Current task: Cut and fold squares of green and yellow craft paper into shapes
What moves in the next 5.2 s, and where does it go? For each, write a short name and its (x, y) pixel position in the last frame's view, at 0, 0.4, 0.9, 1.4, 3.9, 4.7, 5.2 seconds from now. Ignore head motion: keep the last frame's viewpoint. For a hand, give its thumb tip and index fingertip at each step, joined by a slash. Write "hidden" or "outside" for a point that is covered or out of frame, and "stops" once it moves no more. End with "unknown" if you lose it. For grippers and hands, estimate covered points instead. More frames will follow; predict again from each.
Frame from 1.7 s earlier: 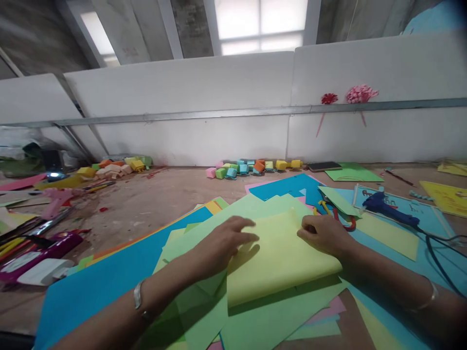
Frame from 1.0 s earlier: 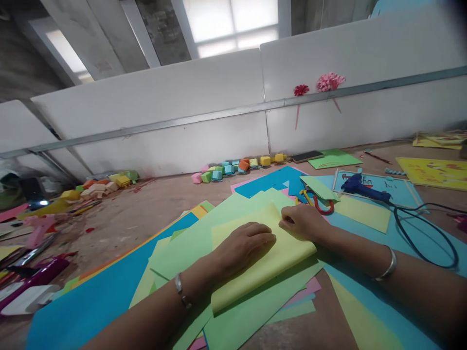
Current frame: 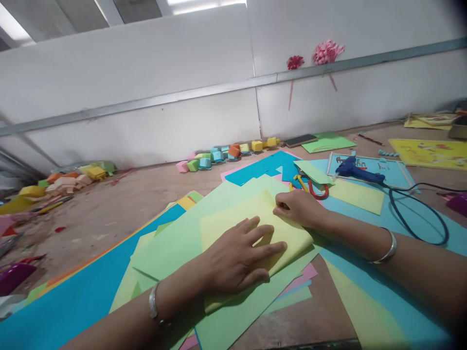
pale yellow paper sheet: (257, 243) (257, 242) (250, 245) (252, 242) (249, 246) (243, 231) (249, 234)
left hand: (275, 277)/(285, 249) (271, 276)/(288, 251) (268, 291)/(284, 249) (269, 295)/(284, 248) (263, 267)/(279, 240) (212, 226)/(223, 226) (217, 266)/(217, 250)
right hand: (276, 207)/(281, 211) (276, 208)/(282, 211) (291, 235)/(287, 239) (315, 295)/(283, 264) unknown

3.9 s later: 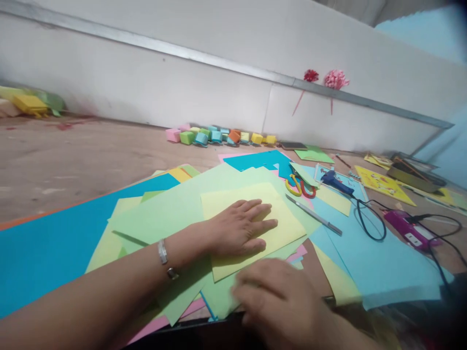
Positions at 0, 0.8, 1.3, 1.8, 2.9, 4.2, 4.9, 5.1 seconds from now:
pale yellow paper sheet: (252, 226) (251, 211) (255, 214) (252, 205) stops
left hand: (267, 244)/(278, 224) (222, 201)/(230, 204) (223, 239)/(222, 225) (226, 230)/(216, 232) (234, 228)/(222, 241) (229, 230)/(224, 242) (241, 237)/(239, 240) (239, 238)/(238, 246)

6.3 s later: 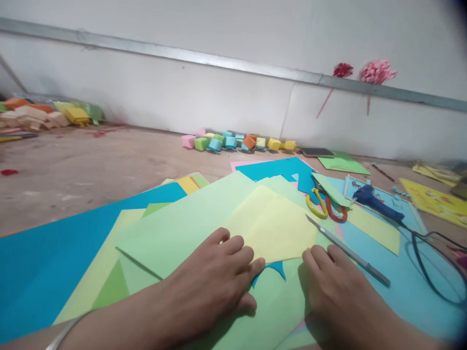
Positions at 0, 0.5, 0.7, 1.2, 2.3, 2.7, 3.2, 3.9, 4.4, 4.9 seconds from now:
pale yellow paper sheet: (269, 226) (264, 229) (264, 229) (274, 228) (274, 232) (282, 246) (282, 218) (271, 215) (266, 220) (262, 219)
left hand: (263, 308)/(256, 270) (235, 282)/(208, 299) (239, 269)/(216, 281) (243, 255)/(233, 265) (235, 250)/(230, 259) (229, 248)/(228, 260) (223, 237)/(219, 247) (220, 233)/(218, 237) (222, 235)/(222, 226) (234, 244)/(236, 250)
right hand: (310, 284)/(315, 294) (316, 277)/(319, 289) (316, 275)/(317, 286) (263, 287)/(260, 283) (330, 238)/(328, 245) (337, 225)/(320, 222) (310, 240)/(302, 242) (299, 231)/(317, 239) (299, 231)/(310, 232) (286, 242)/(271, 238)

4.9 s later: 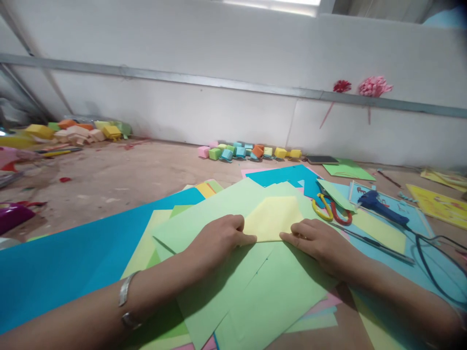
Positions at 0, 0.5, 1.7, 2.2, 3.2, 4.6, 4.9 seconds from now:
pale yellow paper sheet: (273, 220) (276, 219) (274, 222) (280, 220) (281, 210) (288, 215) (288, 215)
craft knife with grey handle: (372, 243) (372, 243) hidden (390, 247) (363, 236) (364, 242) (364, 243)
left hand: (249, 241)/(250, 247) (252, 239)/(241, 246) (230, 247)/(214, 265) (248, 233)/(247, 211) (248, 230)/(237, 233) (287, 229)/(294, 217) unknown
right hand: (295, 241)/(281, 237) (287, 253)/(287, 260) (356, 252)/(346, 257) (379, 243)/(363, 239) (349, 235)/(333, 233) (337, 234)/(312, 231) (338, 232)/(312, 231)

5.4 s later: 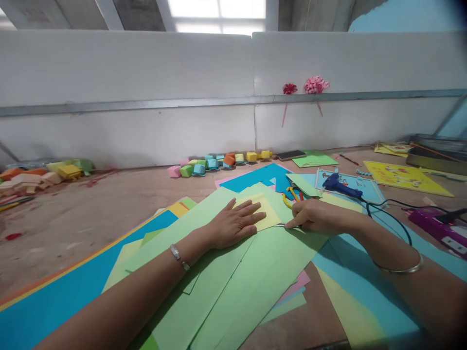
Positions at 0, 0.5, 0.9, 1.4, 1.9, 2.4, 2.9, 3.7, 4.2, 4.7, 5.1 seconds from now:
pale yellow paper sheet: (258, 214) (258, 214) (259, 214) (260, 213) (260, 213) hidden hidden hidden hidden (249, 220) (247, 220)
craft knife with grey handle: (296, 227) (292, 230) (291, 225) (296, 225) (292, 229) (289, 233) (282, 235) (281, 232) (275, 239) (270, 240) (268, 240)
right hand: (301, 222)/(283, 230) (295, 227)/(276, 234) (302, 220)/(280, 228) (301, 226)/(289, 231) (296, 229)/(284, 236) (293, 232)/(279, 240) (284, 232)/(275, 243) (289, 228)/(273, 238) (279, 235)/(265, 246) (277, 235)/(260, 245) (272, 234)/(259, 246)

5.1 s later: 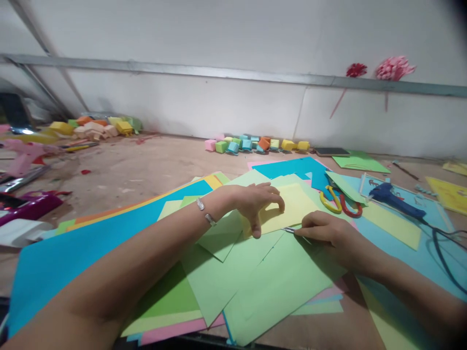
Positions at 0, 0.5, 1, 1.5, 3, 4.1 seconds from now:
craft knife with grey handle: (305, 235) (292, 239) (291, 240) (280, 241) (278, 244) (281, 261)
left hand: (258, 239)/(282, 214) (257, 238)/(283, 212) (247, 234)/(280, 206) stops
right hand: (311, 231)/(293, 238) (301, 238)/(285, 244) (298, 238)/(282, 244) (291, 239)/(272, 245) (288, 246)/(270, 252) (288, 264)/(273, 265)

